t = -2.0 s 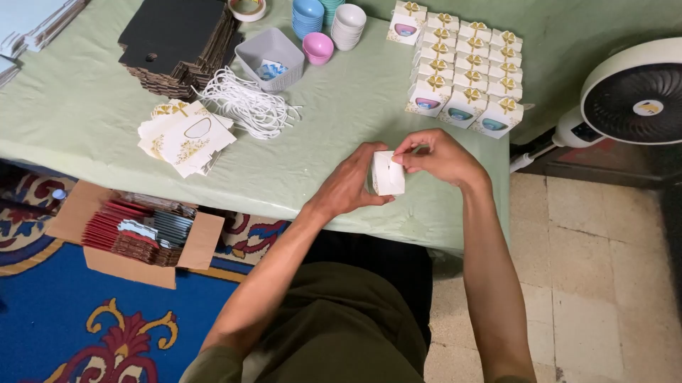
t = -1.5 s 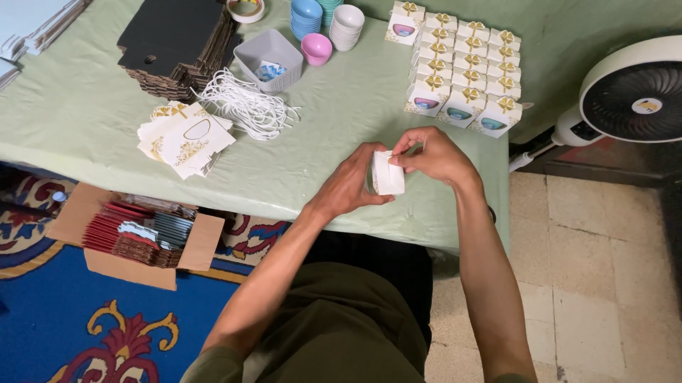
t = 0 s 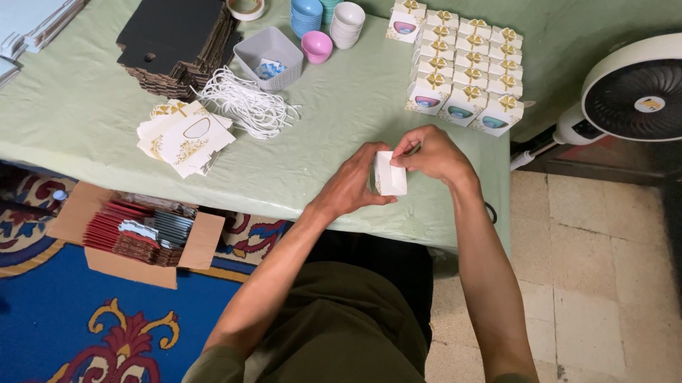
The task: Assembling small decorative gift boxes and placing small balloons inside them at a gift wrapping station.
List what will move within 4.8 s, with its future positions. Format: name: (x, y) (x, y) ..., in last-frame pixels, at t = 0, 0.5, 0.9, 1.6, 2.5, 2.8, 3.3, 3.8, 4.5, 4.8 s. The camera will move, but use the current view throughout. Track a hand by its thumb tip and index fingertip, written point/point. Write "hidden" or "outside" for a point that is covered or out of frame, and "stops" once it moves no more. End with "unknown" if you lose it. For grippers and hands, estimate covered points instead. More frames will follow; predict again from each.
white and gold gift box: (390, 173) (389, 171) (389, 172) (386, 169) (383, 171) (381, 172) (382, 174) (372, 177) (375, 175) (374, 170)
left hand: (394, 201)/(388, 147) (393, 199)/(383, 145) (393, 200)/(385, 146) (391, 198)/(382, 141) (393, 181)/(384, 138) (391, 181)/(388, 145) (388, 174)/(390, 146) (385, 159)/(383, 135) (375, 183)/(364, 142) (370, 195)/(370, 156)
right hand: (393, 166)/(397, 157) (394, 162)/(395, 149) (396, 163)/(396, 150) (392, 152)/(396, 138) (396, 158)/(400, 140) (393, 157)/(399, 141) (395, 158)/(396, 144) (390, 162)/(393, 146) (397, 167)/(405, 145) (390, 184)/(398, 149)

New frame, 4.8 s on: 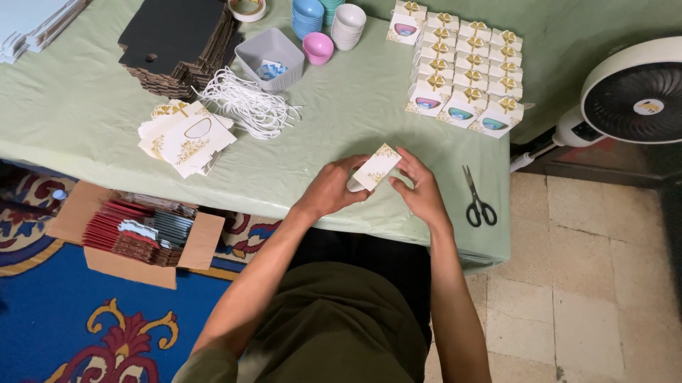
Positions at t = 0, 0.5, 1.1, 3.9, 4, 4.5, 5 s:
white and gold gift box: (375, 169) (373, 172) (374, 161) (383, 168) (383, 167) (394, 171) (394, 170)
left hand: (371, 194)/(372, 155) (361, 186)/(372, 156) (361, 164)/(356, 147) (382, 152)/(376, 158) (383, 151)/(380, 156) (401, 157)/(382, 166) (399, 155)/(382, 165)
right hand: (391, 184)/(399, 149) (381, 190)/(394, 153) (368, 184)/(398, 172) outside/(389, 375) (436, 284)/(398, 277) (464, 182)/(477, 176) (460, 186)/(467, 178)

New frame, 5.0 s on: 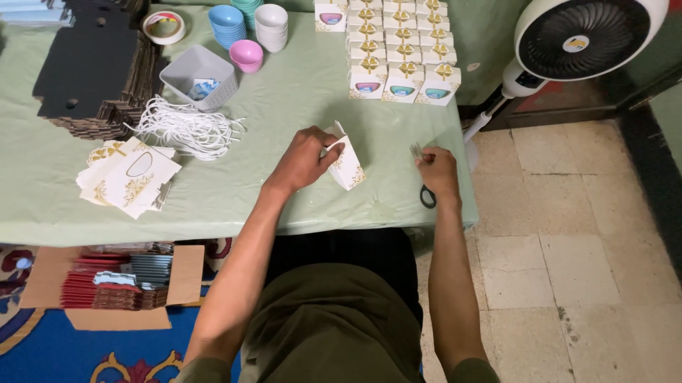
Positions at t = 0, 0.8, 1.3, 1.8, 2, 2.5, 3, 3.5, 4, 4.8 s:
white and gold gift box: (344, 162) (339, 160) (336, 160) (336, 161) (337, 161) (337, 164) (335, 161) (329, 157) (319, 161) (322, 160)
black-handled scissors: (427, 178) (373, 189) (367, 188) (370, 189) (371, 187) (373, 181) (379, 196) (379, 189) (415, 176) (414, 181)
left hand: (345, 146)/(332, 160) (333, 147)/(334, 153) (333, 148)/(337, 149) (333, 148)/(326, 161) (333, 150)/(323, 164) (338, 156)/(330, 162) (336, 175)/(336, 174) (324, 176)/(332, 170) (316, 159)/(316, 150) (308, 149)/(305, 152)
right hand: (420, 160)/(425, 151) (352, 167)/(359, 166) (343, 167)/(348, 164) (343, 166)/(348, 163) (344, 164)/(350, 160) (350, 168)/(353, 164) (364, 174)/(369, 172) (366, 164)/(371, 164) (406, 150)/(412, 149) (337, 150)/(337, 151)

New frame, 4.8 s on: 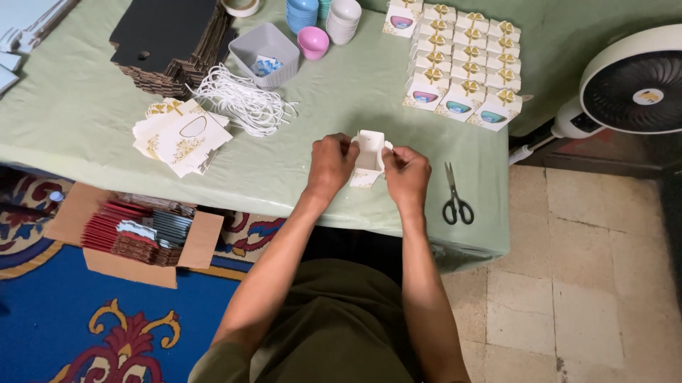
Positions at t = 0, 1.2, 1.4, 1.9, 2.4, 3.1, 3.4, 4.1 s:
left hand: (357, 145)/(352, 147) (353, 153)/(354, 154) (365, 156)/(357, 155) (358, 155)/(355, 156) (358, 151)/(352, 160) (364, 138)/(352, 149) (372, 146)/(352, 156) (350, 155)/(344, 141)
right hand: (385, 152)/(385, 153) (383, 159)/(385, 170) (378, 160)/(383, 169) (384, 163)/(384, 175) (383, 161)/(382, 174) (375, 155)/(388, 172) (392, 134)/(403, 133) (394, 145)/(393, 149)

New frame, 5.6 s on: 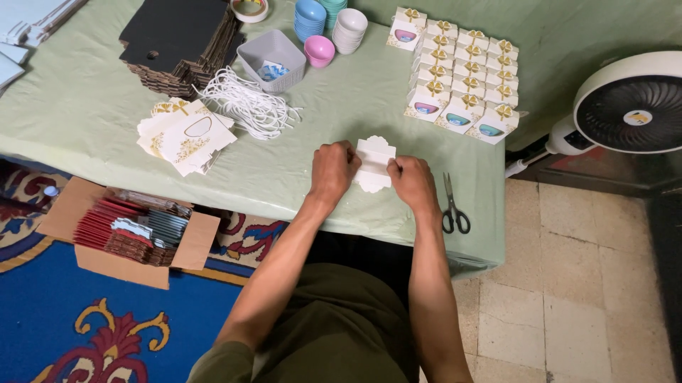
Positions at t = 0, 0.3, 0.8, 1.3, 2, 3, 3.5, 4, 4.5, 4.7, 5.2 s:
white and gold gift box: (374, 164) (374, 163) (370, 164) (370, 147) (370, 147) (370, 147) (370, 147) (370, 147) (370, 147) (370, 147) (375, 136)
small pink bowl: (320, 49) (320, 49) (320, 49) (320, 49) (325, 22) (322, 26) (322, 27) (342, 36) (384, 90) (390, 102) (390, 103)
left hand: (352, 160)/(352, 158) (355, 160)/(352, 157) (349, 142)/(345, 145) (297, 25)/(302, 29) (297, 13)/(306, 15) (300, 23)/(309, 25) (298, 24)/(308, 28) (323, 36)/(325, 35) (376, 76)/(381, 74) (381, 91)/(382, 96) (361, 145)/(371, 126)
right hand: (392, 159)/(397, 178) (390, 162)/(398, 180) (390, 158)/(402, 173) (358, 46)/(359, 55) (340, 30)/(342, 27) (341, 36)/(333, 30) (338, 31)/(336, 26) (345, 55)/(343, 49) (405, 100)/(397, 106) (412, 106)/(403, 107) (410, 105)/(402, 107)

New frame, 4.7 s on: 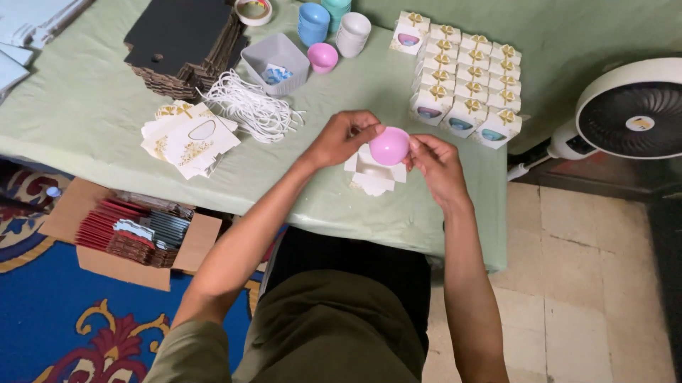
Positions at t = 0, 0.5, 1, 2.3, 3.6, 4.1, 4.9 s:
white and gold gift box: (375, 172) (376, 168) (372, 180) (377, 182) (376, 178) (376, 182) (373, 186)
small pink bowl: (389, 146) (390, 143) (380, 160) (376, 186) stops
left hand: (382, 131)/(382, 135) (359, 181)/(370, 165) (365, 176)/(365, 176) (370, 167)/(372, 163) (370, 168)/(373, 156) (370, 168)/(375, 159) (359, 202)/(364, 193)
right hand: (412, 145)/(404, 145) (411, 142)/(403, 144) (396, 148)/(392, 154) (379, 159)/(379, 161) (390, 160)/(389, 162) (388, 163)/(386, 164) (381, 203)/(380, 192)

